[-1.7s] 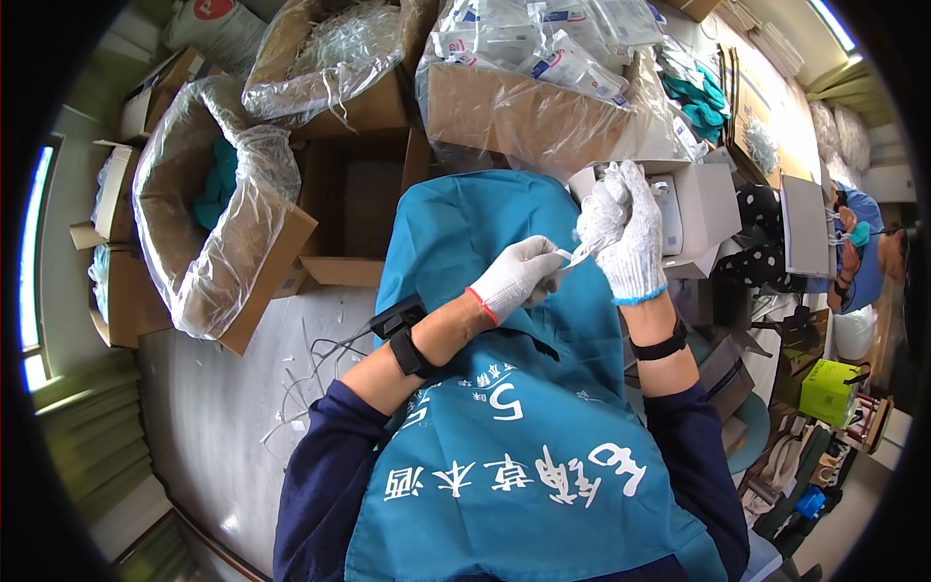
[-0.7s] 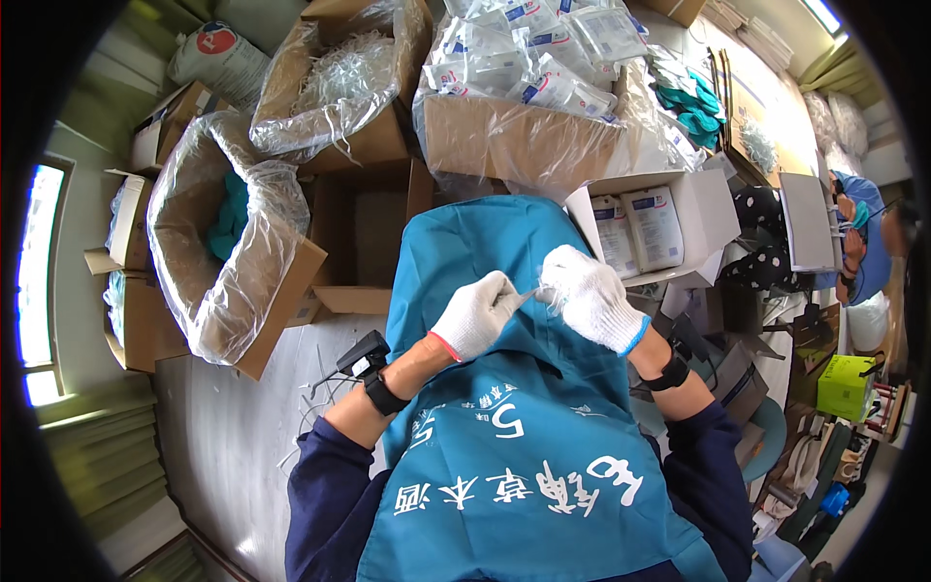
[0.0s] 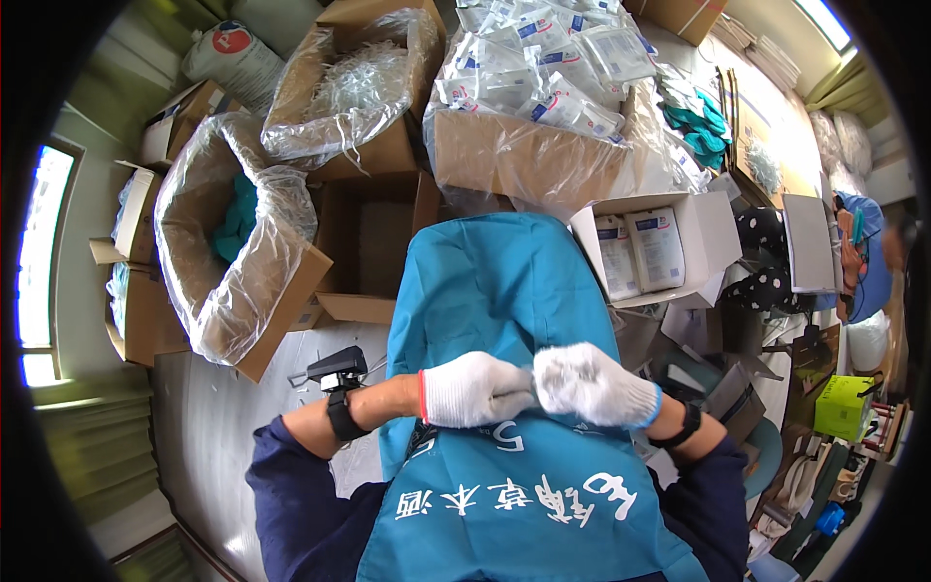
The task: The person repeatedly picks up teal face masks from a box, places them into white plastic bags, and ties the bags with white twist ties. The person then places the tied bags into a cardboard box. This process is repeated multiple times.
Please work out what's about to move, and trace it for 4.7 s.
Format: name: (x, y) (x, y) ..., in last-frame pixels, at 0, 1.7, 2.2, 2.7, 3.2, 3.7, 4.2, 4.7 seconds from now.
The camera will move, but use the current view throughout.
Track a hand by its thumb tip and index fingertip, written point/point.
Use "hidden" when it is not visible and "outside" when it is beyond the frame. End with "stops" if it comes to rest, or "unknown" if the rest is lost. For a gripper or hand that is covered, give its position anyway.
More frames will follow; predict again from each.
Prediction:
bundle of white elastic straps: (538, 381) (491, 275) (463, 263) (373, 210) (283, 35) hidden hidden hidden
left hand: (522, 400)/(525, 401) (492, 280)/(505, 265) (457, 265)/(470, 239) (383, 206)/(388, 210) (317, 46)/(315, 50) (366, 187)/(368, 190) (393, 280)/(396, 272) (409, 280)/(414, 275)
right hand: (541, 381)/(550, 398) (524, 260)/(495, 263) (602, 275)/(574, 281) (588, 316)/(582, 316) (576, 335)/(578, 317) (618, 296)/(617, 287) (636, 253)/(661, 241) (656, 250)/(661, 251)

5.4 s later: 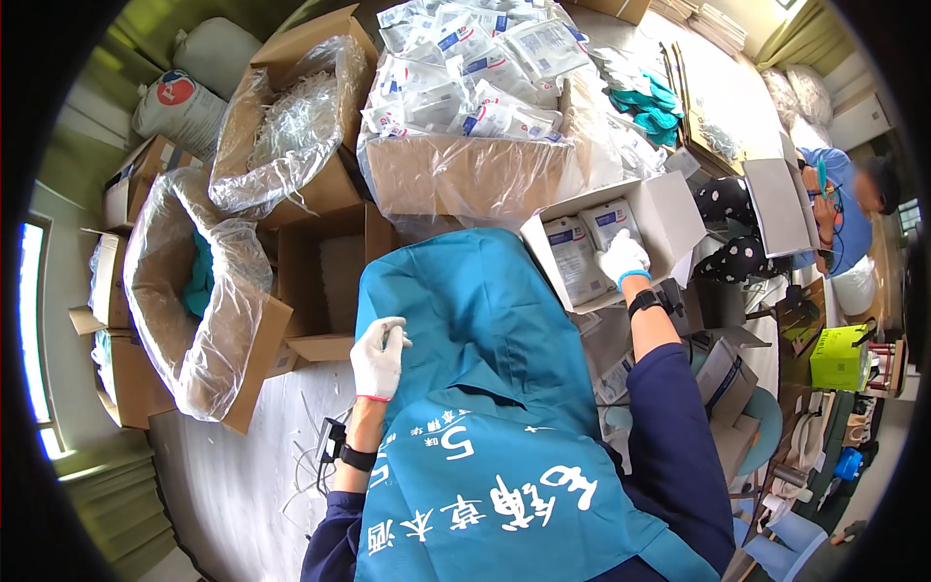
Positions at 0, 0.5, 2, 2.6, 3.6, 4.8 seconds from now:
white printed mask bag: (614, 230) (614, 229) (428, 342) (452, 363) (437, 373) (451, 395)
right hand: (601, 254)/(626, 237) (607, 254)/(625, 239) (483, 309)/(483, 286) (502, 327)/(498, 299) (447, 314)/(463, 315) (449, 321)/(461, 322)

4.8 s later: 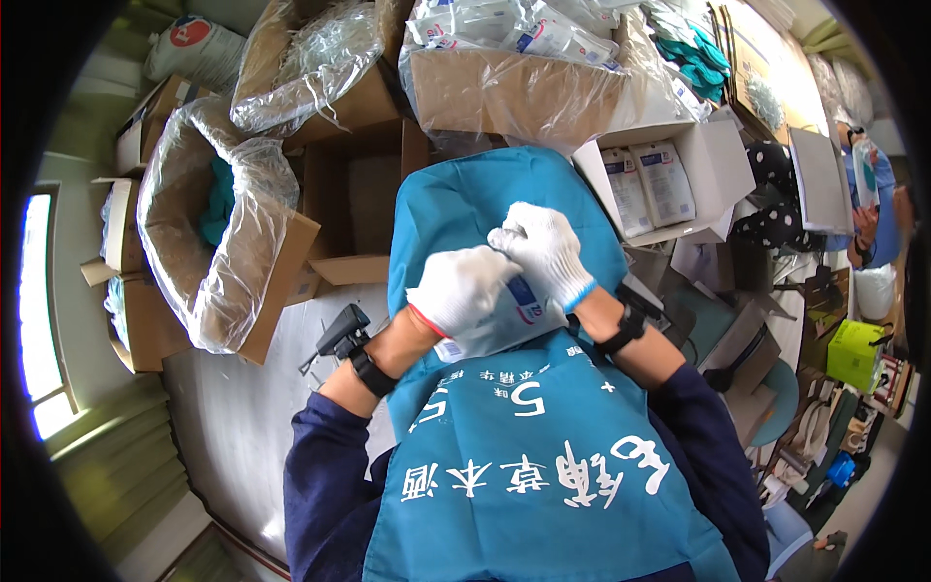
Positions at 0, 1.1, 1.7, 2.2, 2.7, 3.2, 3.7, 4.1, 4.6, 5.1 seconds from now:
white printed mask bag: (502, 313) (517, 264) (517, 256) (515, 259) (514, 225) (566, 86) (499, 163) outside hidden hidden
white printed mask bag: hidden hidden hidden hidden (501, 255) (407, 189) (498, 161) outside hidden hidden
stack of teal face masks: hidden (491, 258) (330, 253) (474, 274) (469, 243) (375, 223) (322, 198) (357, 197) (414, 180) (395, 230)
bundle of white elastic straps: hidden hidden hidden hidden hidden hidden (366, 280) (370, 257) (390, 269) (422, 277)
left hand: (502, 282)/(509, 273) (479, 255)/(478, 227) (306, 243)/(316, 222) (486, 289)/(485, 266) (455, 269)/(452, 247) (375, 227)/(369, 192) (309, 218)/(309, 206) (332, 215)/(336, 208) (375, 189)/(385, 182) (310, 187)/(368, 205)
right hand: (499, 235)/(511, 238) (541, 269)/(526, 252) (564, 254)/(555, 236) (556, 259)/(549, 241) (565, 241)/(559, 233) (585, 138)/(580, 132) (553, 159)/(531, 137) outside (461, 165)/(451, 111) (445, 295)/(423, 229)

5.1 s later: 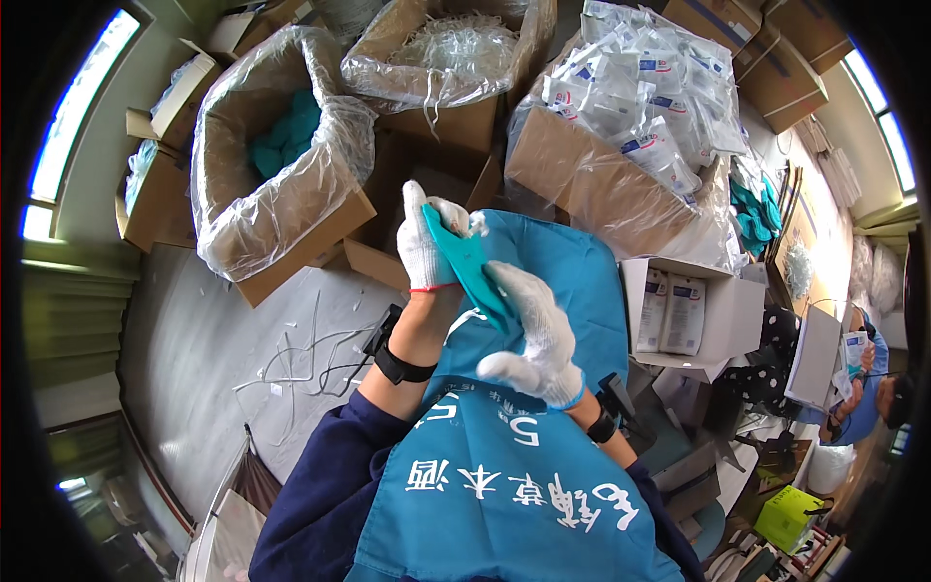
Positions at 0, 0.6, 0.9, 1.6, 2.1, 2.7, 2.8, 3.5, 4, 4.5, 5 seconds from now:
stack of teal face masks: (468, 265) (528, 226) (540, 218) (519, 283) (541, 248) (503, 239) (511, 239) (474, 287) (374, 209) hidden hidden
bundle of white elastic straps: (468, 314) (531, 294) (565, 270) (631, 168) (593, 284) (529, 307) (543, 272) (600, 225) (577, 272) (613, 287) (618, 314)
left hand: (408, 183)/(451, 228) (511, 207)/(514, 201) (557, 224)/(557, 221) (524, 290)/(536, 282) (487, 256)/(500, 271) (478, 205)/(483, 220) (520, 222)/(518, 236) (448, 266)/(462, 262) (344, 225)/(352, 217) (414, 209)/(419, 200) (591, 329)/(602, 283)
right hand: (484, 340)/(500, 279) (546, 288)/(533, 307) (601, 224)/(597, 222) (621, 174)/(611, 175) (562, 259)/(558, 256) (545, 259)/(542, 280) (559, 232)/(559, 243) (588, 237)/(591, 236) (565, 279)/(571, 278) (635, 267)/(623, 264) (650, 286)/(629, 286)

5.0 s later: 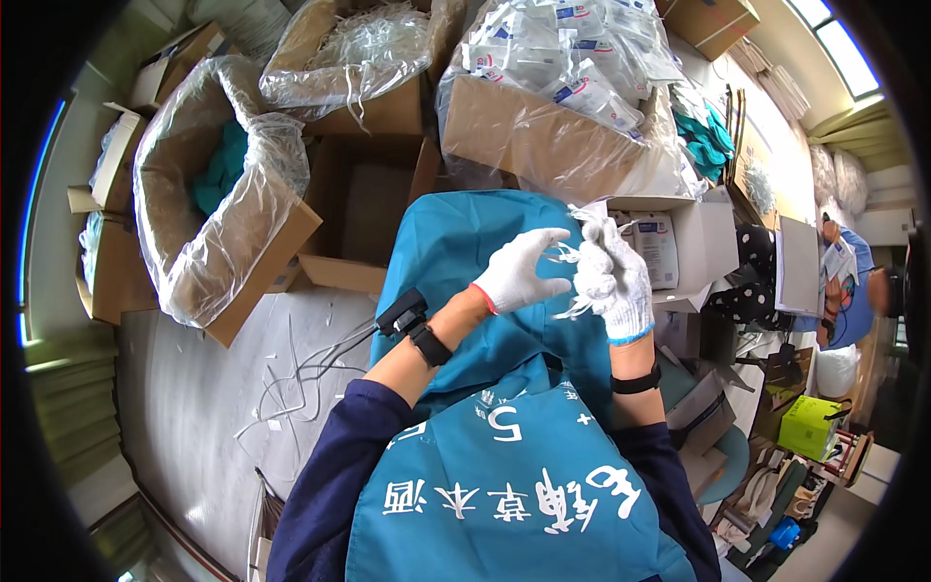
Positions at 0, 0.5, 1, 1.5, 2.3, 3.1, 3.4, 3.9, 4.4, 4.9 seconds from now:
bundle of white elastic straps: (588, 262) (581, 270) (591, 253) (572, 255) (527, 335) (738, 276) (669, 257) (645, 254) (652, 238) (609, 242)
left hand: (564, 284)/(565, 235) (545, 258)/(558, 279) (540, 267)/(536, 283) (521, 251)/(528, 272) (510, 345)/(507, 347) (438, 262)/(434, 282) (563, 223)/(571, 241) (601, 293)/(578, 318) (582, 296)/(577, 322) (562, 271)/(571, 283)
right hand: (614, 227)/(592, 230) (616, 220)/(587, 214) (608, 229)/(590, 219) (599, 230)/(575, 222) (509, 336)/(520, 355) (779, 258)/(765, 295) (712, 206)/(712, 250) (689, 207)/(686, 246) (693, 220)/(678, 236) (643, 235)/(619, 226)

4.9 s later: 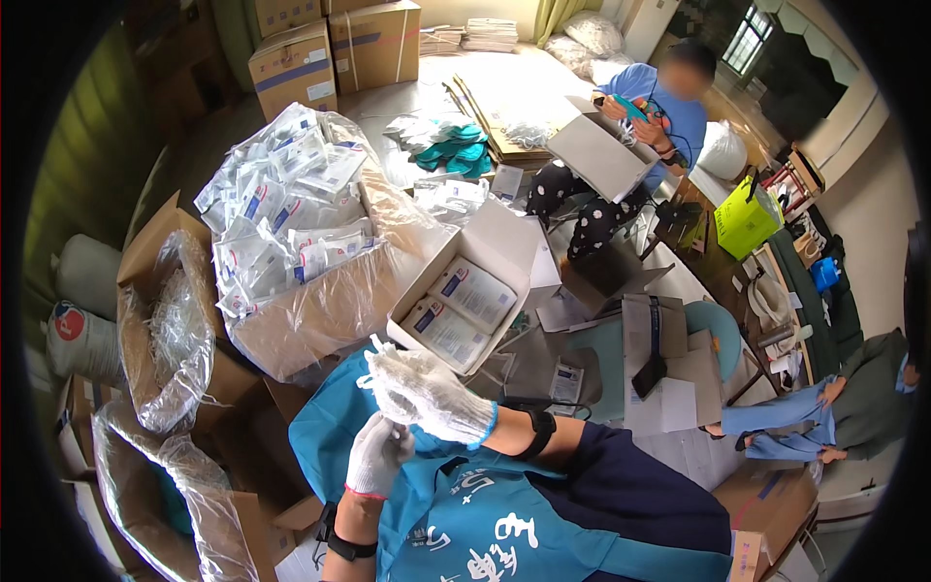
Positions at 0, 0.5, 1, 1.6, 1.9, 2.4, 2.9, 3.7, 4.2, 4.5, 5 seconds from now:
bundle of white elastic straps: (386, 378) (372, 400) (393, 371) (386, 454) (430, 514) (455, 440) (427, 429) (328, 430) (158, 337) hidden hidden
left hand: (388, 417)/(403, 416) (379, 419)/(393, 412) (385, 442)/(394, 440) (391, 466)/(400, 462) (416, 539)/(413, 541) (234, 492)/(236, 493) (239, 459)/(249, 465) (337, 428)/(351, 429) (148, 346)/(158, 350) (276, 419)/(267, 414) (322, 438)/(304, 422)
right hand: (380, 369)/(368, 374) (359, 393)/(360, 418) (378, 360)/(372, 375) (386, 475)/(393, 463) (433, 537)/(459, 530) (448, 450)/(448, 460) (421, 412)/(420, 425) (385, 425)/(368, 436) (432, 421)/(430, 430) (436, 406)/(433, 413) (461, 312)/(474, 276)

